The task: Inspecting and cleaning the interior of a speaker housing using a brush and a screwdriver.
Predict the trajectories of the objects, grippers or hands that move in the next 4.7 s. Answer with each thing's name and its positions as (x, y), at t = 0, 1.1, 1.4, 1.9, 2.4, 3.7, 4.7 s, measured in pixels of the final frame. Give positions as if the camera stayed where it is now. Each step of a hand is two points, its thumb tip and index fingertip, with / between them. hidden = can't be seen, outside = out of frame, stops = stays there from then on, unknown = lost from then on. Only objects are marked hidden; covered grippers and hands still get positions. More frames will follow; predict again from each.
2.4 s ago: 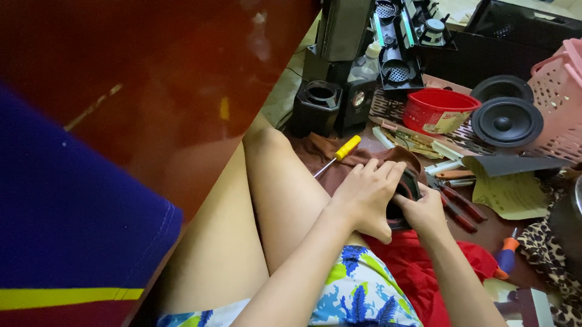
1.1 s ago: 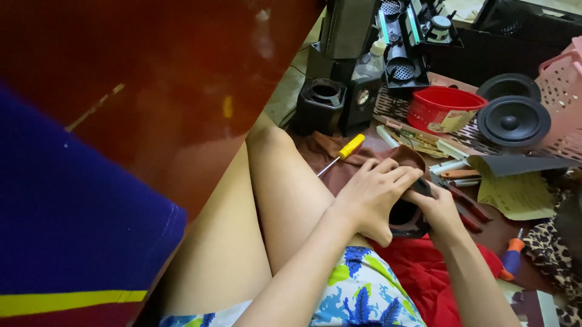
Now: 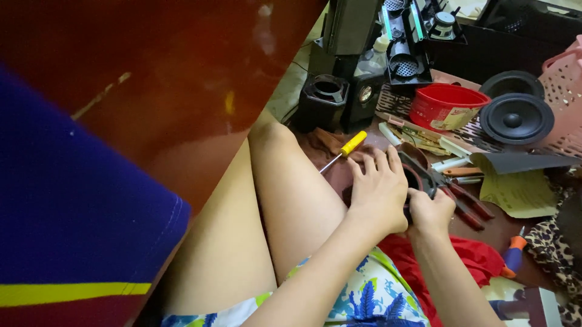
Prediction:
black octagonal speaker housing: (409, 193) (394, 180) (394, 179) (394, 179) (394, 179) (397, 187) (395, 184)
small piece of dark sandpaper: (429, 184) (399, 166) (399, 163) (398, 164) (393, 162) (408, 171) (408, 166)
left hand: (392, 217)/(388, 148) (390, 213)/(371, 149) (388, 214)/(371, 151) (387, 212)/(370, 150) (387, 212)/(370, 151) (393, 219)/(380, 155) (398, 216)/(368, 163)
right hand: (412, 191)/(417, 192) (392, 176)/(400, 160) (386, 174)/(396, 155) (383, 172)/(396, 157) (379, 175)/(390, 156) (402, 184)/(411, 161) (396, 180)/(407, 149)

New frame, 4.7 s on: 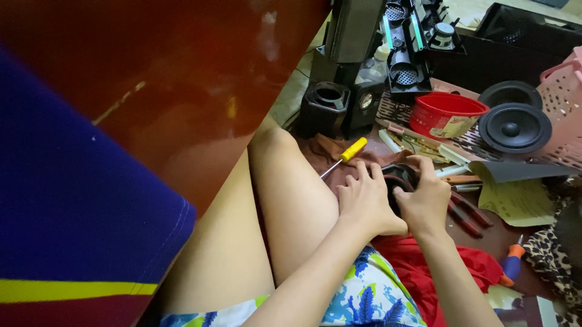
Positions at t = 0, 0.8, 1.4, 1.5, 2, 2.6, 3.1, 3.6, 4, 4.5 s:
small piece of dark sandpaper: (408, 173) (409, 171) (406, 171) (406, 168) (399, 166) stops

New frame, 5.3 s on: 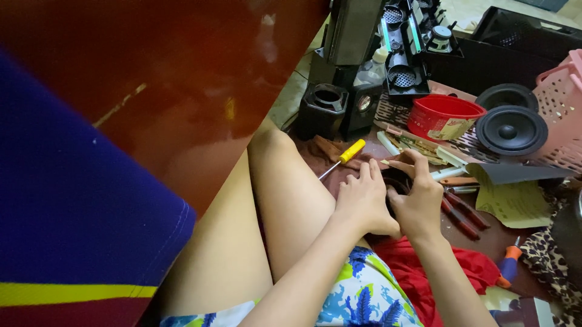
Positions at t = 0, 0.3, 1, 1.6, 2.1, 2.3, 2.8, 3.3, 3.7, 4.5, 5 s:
black octagonal speaker housing: (391, 191) (390, 191) (390, 190) (391, 191) (391, 192) (388, 197) (383, 207) (390, 205) (379, 203) (382, 204) (376, 205)
left hand: (387, 226)/(369, 163) (389, 228)/(369, 163) (389, 228)/(369, 163) (388, 228)/(369, 164) (391, 228)/(371, 164) (395, 216)/(376, 169) (385, 181)/(383, 176) (377, 164)/(369, 170) (365, 169)/(362, 170) (390, 161)/(380, 180) (384, 155)/(367, 176)
right hand: (391, 193)/(405, 149) (389, 193)/(400, 151) (381, 191)/(393, 152) (385, 191)/(394, 155) (382, 191)/(392, 153) (382, 195)/(392, 153) (382, 199)/(394, 149) (445, 147)/(435, 172) (387, 166)/(394, 156) (390, 169)/(395, 164) (387, 169)/(393, 163)

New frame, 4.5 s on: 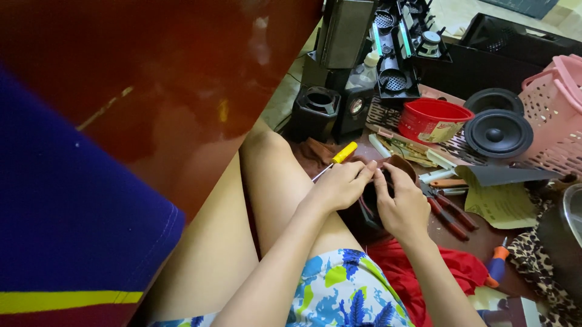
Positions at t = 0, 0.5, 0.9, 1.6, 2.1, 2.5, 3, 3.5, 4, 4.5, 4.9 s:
left hand: (377, 163)/(369, 182) (372, 158)/(357, 179) (373, 160)/(350, 177) (370, 157)/(356, 176) (373, 154)/(362, 163) (374, 145)/(355, 150) (365, 155)/(366, 173) (370, 155)/(369, 176) (375, 145)/(386, 161) (377, 158)/(376, 162) (375, 158)/(373, 166)
right hand: (378, 171)/(383, 166) (375, 171)/(381, 165) (376, 172)/(382, 165) (375, 173)/(381, 165) (376, 173)/(383, 164) (377, 175)/(382, 166) (377, 174)/(383, 166) (376, 175)/(382, 167) (380, 173)/(393, 157) (378, 174)/(392, 161) (377, 175)/(390, 163)

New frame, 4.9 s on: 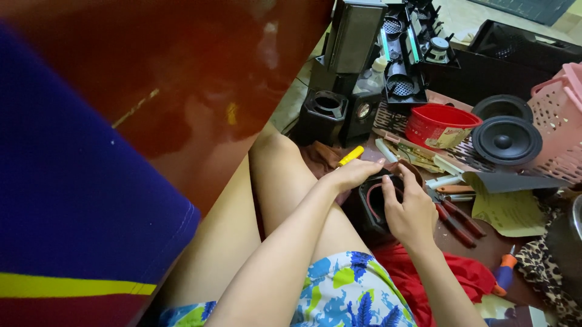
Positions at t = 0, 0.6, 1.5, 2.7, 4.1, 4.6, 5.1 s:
left hand: (383, 162)/(381, 169) (387, 166)/(381, 173) (381, 170)/(381, 168) (380, 170)/(377, 173) (381, 166)/(363, 179) (370, 168)/(364, 184) (376, 169)/(357, 181)

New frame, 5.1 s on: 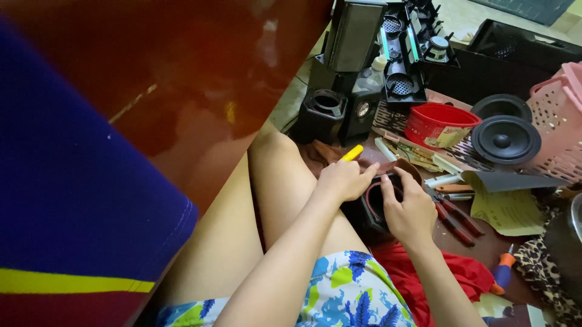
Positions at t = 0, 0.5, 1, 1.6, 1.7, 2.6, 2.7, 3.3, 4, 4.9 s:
small piece of dark sandpaper: hidden hidden hidden hidden hidden hidden hidden (370, 176) (387, 167) (404, 177)
left hand: (377, 168)/(358, 179) (378, 167)/(353, 175) (372, 170)/(356, 178) (385, 171)/(377, 178) (384, 171)/(376, 184) (382, 175)/(377, 186) (377, 176)/(375, 182) (373, 179)/(365, 181) (383, 155)/(381, 157) (393, 211)/(375, 153)
right hand: (384, 177)/(393, 170) (384, 178)/(392, 170) (385, 179)/(392, 171) (386, 179)/(393, 172) (385, 179)/(393, 172) (387, 182)/(393, 172) (386, 182)/(392, 172) (387, 182)/(393, 172) (396, 177)/(401, 165) (392, 179)/(391, 184)

